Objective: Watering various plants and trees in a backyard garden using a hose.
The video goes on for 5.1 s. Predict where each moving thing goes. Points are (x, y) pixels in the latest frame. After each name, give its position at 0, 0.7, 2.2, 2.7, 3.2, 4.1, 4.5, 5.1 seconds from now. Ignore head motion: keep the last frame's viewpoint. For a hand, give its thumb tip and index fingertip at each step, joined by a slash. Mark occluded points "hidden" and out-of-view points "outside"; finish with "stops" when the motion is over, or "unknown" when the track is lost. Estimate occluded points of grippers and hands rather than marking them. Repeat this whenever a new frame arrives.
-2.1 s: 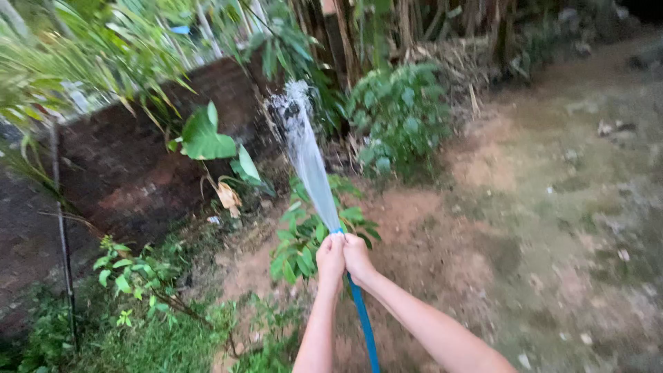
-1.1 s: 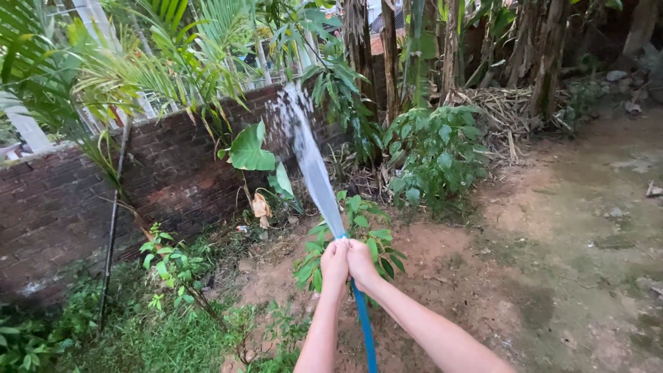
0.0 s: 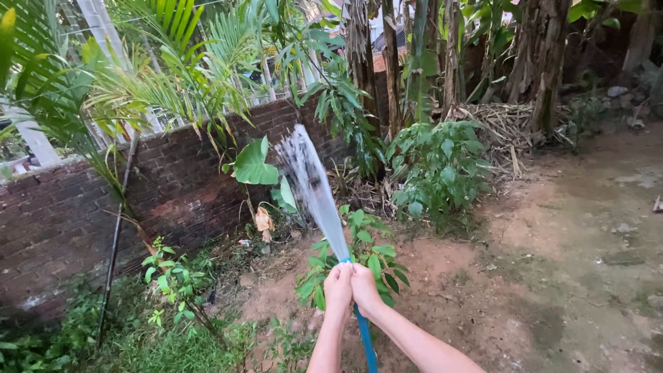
blue garden hose: (365, 334) (366, 364) outside outside outside outside outside outside
left hand: (347, 265)/(354, 270) (339, 276)/(345, 283) outside unknown
right hand: (345, 267)/(341, 275) (338, 279)/(334, 288) outside unknown

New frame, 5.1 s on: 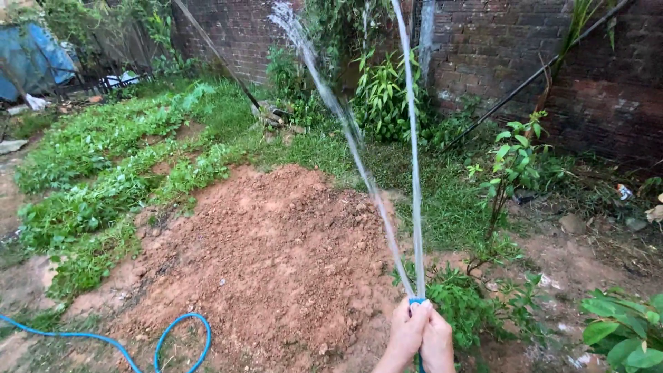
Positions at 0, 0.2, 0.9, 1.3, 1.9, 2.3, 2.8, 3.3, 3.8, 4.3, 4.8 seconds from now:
blue garden hose: (421, 365) (420, 366) (381, 370) (325, 367) (242, 352) (186, 320) (180, 242) (185, 190) (198, 172) (191, 173) (188, 176)
left hand: (427, 304)/(425, 310) (426, 303)/(425, 308) (362, 304)/(369, 294) (294, 296)/(304, 295) (215, 288)/(226, 289) (168, 254)/(180, 257) (175, 149)/(190, 159) (159, 69)/(165, 86) (160, 53)/(166, 69) stops
right hand: (418, 308)/(411, 306) (417, 308)/(409, 305) (369, 304)/(365, 306) (300, 299)/(296, 303) (222, 292)/(219, 294) (174, 260)/(173, 261) (173, 157)/(168, 166) (150, 77)/(148, 90) (183, 63)/(182, 74) (173, 56)/(169, 70) (165, 60)/(164, 74)

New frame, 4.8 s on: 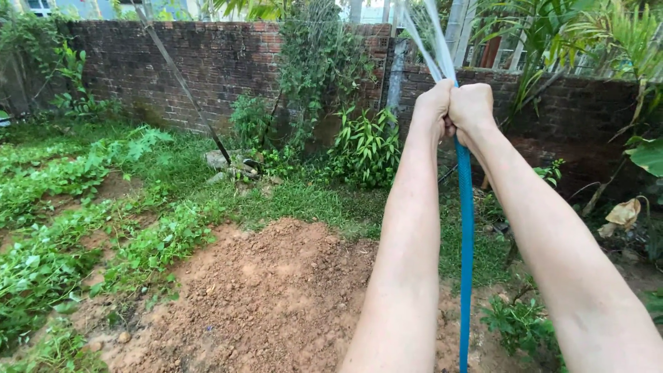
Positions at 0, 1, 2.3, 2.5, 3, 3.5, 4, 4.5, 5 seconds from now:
blue garden hose: (467, 228) (451, 228) (444, 232) (446, 232) (449, 233) (442, 236) (431, 233) (413, 235) (413, 229)
left hand: (452, 78)/(452, 101) (431, 100)/(430, 118) (424, 109)/(426, 127) (426, 110)/(428, 127) (428, 110)/(431, 127) (417, 110)/(421, 127) (400, 112)/(403, 128) (378, 119)/(382, 134) (380, 121)/(386, 138)
right hand: (450, 88)/(447, 104) (430, 109)/(428, 123) (425, 117)/(422, 130) (426, 117)/(425, 130) (428, 117)/(426, 130) (417, 117)/(416, 131) (401, 119)/(402, 132) (379, 127)/(379, 139) (378, 130)/(379, 141)

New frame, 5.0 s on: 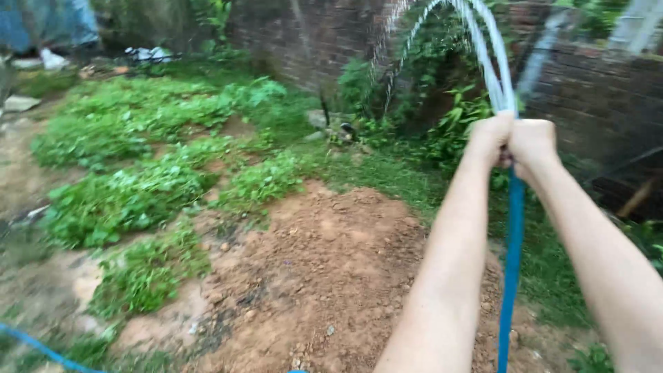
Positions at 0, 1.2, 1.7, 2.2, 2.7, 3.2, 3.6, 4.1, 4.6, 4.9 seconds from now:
blue garden hose: (514, 243) (526, 245) (533, 318) (559, 371) outside outside outside outside outside outside
left hand: (511, 110)/(512, 132) (523, 118)/(522, 140) (563, 199)/(565, 219) (576, 254)/(575, 273) (575, 254)/(576, 273) (577, 252)/(576, 271) (572, 256)/(574, 273) (570, 255)/(572, 273) (565, 259)/(567, 277) (561, 258)/(563, 276)
right hand: (506, 120)/(504, 134) (516, 127)/(515, 140) (563, 204)/(550, 220) (572, 258)/(563, 271) (572, 257)/(562, 271) (571, 258)/(561, 270) (568, 260)/(558, 273) (566, 259)/(557, 272) (561, 264)/(552, 277) (557, 262)/(548, 276)

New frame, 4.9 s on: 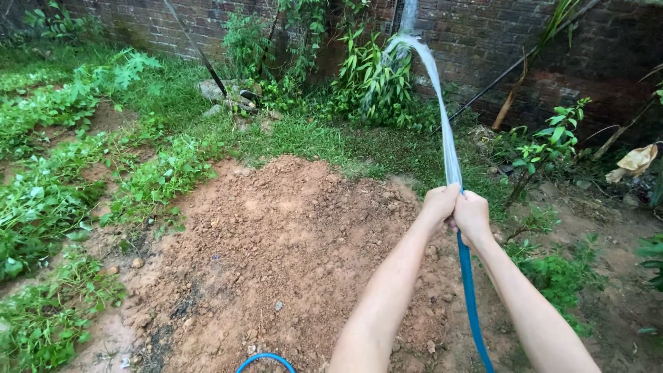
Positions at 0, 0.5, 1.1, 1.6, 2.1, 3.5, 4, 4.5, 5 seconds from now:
blue garden hose: (468, 285) (467, 284) (463, 283) (451, 282) (441, 282) (519, 298) stops
left hand: (457, 185)/(461, 200) (455, 186)/(460, 200) (447, 187)/(453, 201) (428, 188)/(434, 202) (418, 189)/(424, 203) (544, 184)/(542, 203) (544, 185)/(543, 205) (537, 189)/(538, 205) (530, 187)/(532, 204)
right hand: (455, 190)/(450, 205) (453, 191)/(449, 206) (445, 193)/(442, 205) (427, 195)/(425, 209) (417, 196)/(415, 209) (536, 187)/(529, 203) (538, 188)/(531, 205) (533, 189)/(526, 205) (525, 188)/(518, 205)

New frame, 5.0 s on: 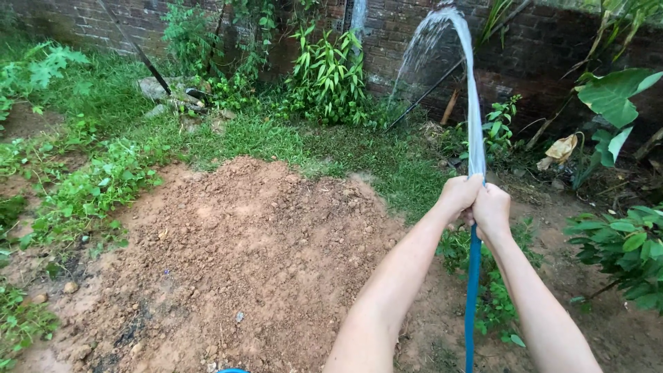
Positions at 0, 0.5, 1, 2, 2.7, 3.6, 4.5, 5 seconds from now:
blue garden hose: (473, 280) (458, 262) (409, 220) (377, 198) stops
left hand: (480, 178)/(482, 193) (453, 162)/(459, 178) (382, 113)/(392, 129) (338, 88)/(350, 104) (351, 85)/(360, 104) stops
right hand: (476, 179)/(470, 195) (448, 165)/(447, 182) (380, 119)/(380, 136) (339, 98)/(339, 113) (347, 91)/(348, 109) stops

